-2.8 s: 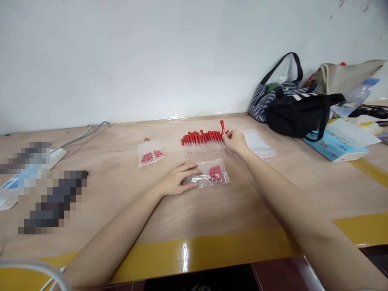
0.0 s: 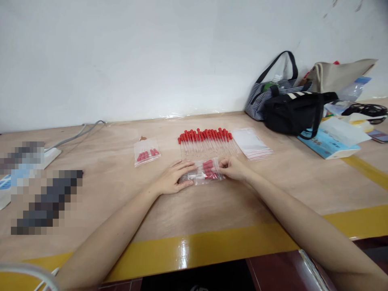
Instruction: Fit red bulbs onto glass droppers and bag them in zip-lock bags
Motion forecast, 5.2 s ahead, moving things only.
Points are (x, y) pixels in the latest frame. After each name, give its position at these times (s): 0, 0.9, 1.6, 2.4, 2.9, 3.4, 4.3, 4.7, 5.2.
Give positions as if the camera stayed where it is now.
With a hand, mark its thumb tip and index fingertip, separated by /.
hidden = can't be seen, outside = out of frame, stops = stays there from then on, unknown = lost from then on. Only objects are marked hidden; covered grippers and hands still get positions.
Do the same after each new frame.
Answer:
clear zip-lock bag: (201, 171) (203, 171) (186, 162) (158, 149) stops
clear zip-lock bag: hidden hidden hidden (249, 141) (195, 177) (198, 176) stops
zip-lock bag of red droppers: (147, 152) (147, 152) (147, 152) (133, 150) (137, 149) stops
left hand: (193, 183)/(198, 167) (192, 183)/(197, 164) (186, 156)/(182, 150) (159, 146)/(155, 140) (173, 158)/(174, 154) (196, 188)/(203, 178) (197, 186)/(203, 176) (198, 186)/(202, 176) (198, 185)/(202, 169)
right hand: (212, 171)/(222, 175) (211, 163)/(210, 164) (209, 168)/(211, 168) (250, 144)/(249, 145) (211, 179)/(206, 186) (215, 151)/(211, 150) unknown

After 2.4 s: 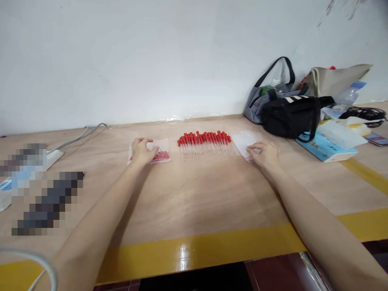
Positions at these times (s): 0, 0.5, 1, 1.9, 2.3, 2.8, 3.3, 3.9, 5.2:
clear zip-lock bag: (247, 144) (193, 179) (197, 178) (197, 179) (196, 178) (196, 177) (192, 174) (197, 174) (201, 175)
glass dropper with red bulb: hidden hidden hidden hidden (227, 159) (223, 161) (204, 174) (202, 178) (201, 179)
left hand: (159, 148)/(155, 142) (172, 160)/(174, 156) (195, 190)/(202, 180) (196, 189)/(202, 179) (196, 188)/(201, 178) (197, 187)/(200, 172) (196, 184)/(199, 170) (188, 187)/(193, 174) (188, 185)/(194, 179)
right hand: (249, 147)/(248, 148) (210, 182)/(204, 189) (214, 154)/(210, 152) unknown

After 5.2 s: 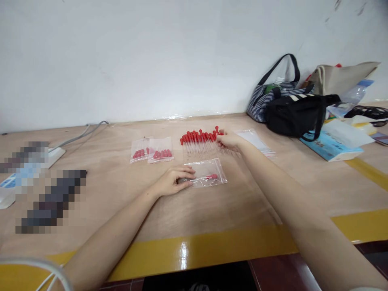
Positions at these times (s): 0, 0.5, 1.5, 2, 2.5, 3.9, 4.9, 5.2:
glass dropper with red bulb: (218, 138) (234, 155) (206, 173) (204, 174) (204, 174) hidden hidden hidden
glass dropper with red bulb: hidden hidden hidden (216, 141) hidden (204, 171) stops
right hand: (215, 141)/(214, 134) (234, 153)/(236, 141) (220, 165)/(217, 163) (215, 145)/(213, 142) unknown

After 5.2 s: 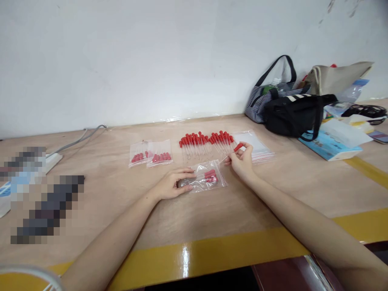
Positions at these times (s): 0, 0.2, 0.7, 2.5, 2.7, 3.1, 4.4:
glass dropper with red bulb: (232, 154) (227, 156) (219, 162) (201, 169) (201, 169) (201, 169) hidden
glass dropper with red bulb: hidden hidden hidden (221, 141) (234, 154) (228, 154) (213, 165)
right hand: (229, 154)/(238, 146) (228, 153)/(234, 149) (221, 160)/(227, 158) (219, 145)/(216, 137) (232, 154)/(239, 138) (226, 156)/(234, 144) (217, 166)/(217, 162)

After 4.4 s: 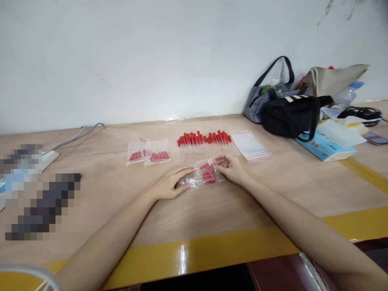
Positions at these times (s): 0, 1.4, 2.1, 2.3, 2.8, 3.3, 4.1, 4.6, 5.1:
clear zip-lock bag: (201, 174) (201, 175) (195, 165) (184, 162) (152, 153) (153, 152) (150, 154) stops
clear zip-lock bag: hidden hidden hidden hidden (245, 141) (241, 135) (201, 179) stops
glass dropper with red bulb: hidden hidden hidden hidden hidden hidden hidden (227, 140) (230, 157)
left hand: (190, 186)/(196, 170) (189, 186)/(196, 173) (194, 173)/(197, 161) (186, 159)/(182, 153) (152, 155)/(143, 140) (155, 145)/(149, 135) (201, 188)/(205, 181) (200, 186)/(202, 176) (200, 188)/(205, 181)
right hand: (214, 166)/(215, 161) (208, 169)/(211, 170) (212, 163)/(206, 159) (206, 172)/(207, 174) (242, 153)/(246, 155) (243, 145)/(239, 143) (226, 145)/(225, 144) (224, 140)/(223, 140) (229, 153)/(235, 140)

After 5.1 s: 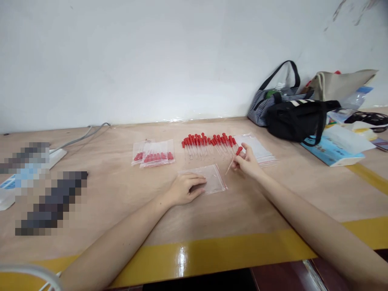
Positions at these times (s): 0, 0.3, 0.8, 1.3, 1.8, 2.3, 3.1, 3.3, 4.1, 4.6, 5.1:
glass dropper with red bulb: (234, 159) (234, 158) (234, 159) (221, 169) (215, 174) (212, 182) (212, 186) stops
glass dropper with red bulb: hidden hidden hidden hidden hidden hidden hidden hidden (237, 151) (234, 161) (215, 176)
left hand: (204, 190)/(210, 183) (204, 189)/(209, 183) (204, 189)/(209, 182) (204, 190)/(209, 175) (204, 188)/(209, 177) (201, 187)/(204, 177) (201, 188)/(198, 186) (201, 188)/(195, 187) (202, 190)/(207, 180) (202, 191)/(208, 177) (203, 190)/(208, 174)
right hand: (233, 156)/(240, 142) (232, 158)/(240, 145) (232, 160)/(239, 147) (225, 167)/(227, 163) (220, 175)/(221, 172) (224, 177)/(219, 181) (226, 156)/(225, 156) (220, 148)/(220, 149) (232, 155)/(242, 138) (230, 160)/(241, 153) (225, 175)/(225, 172)

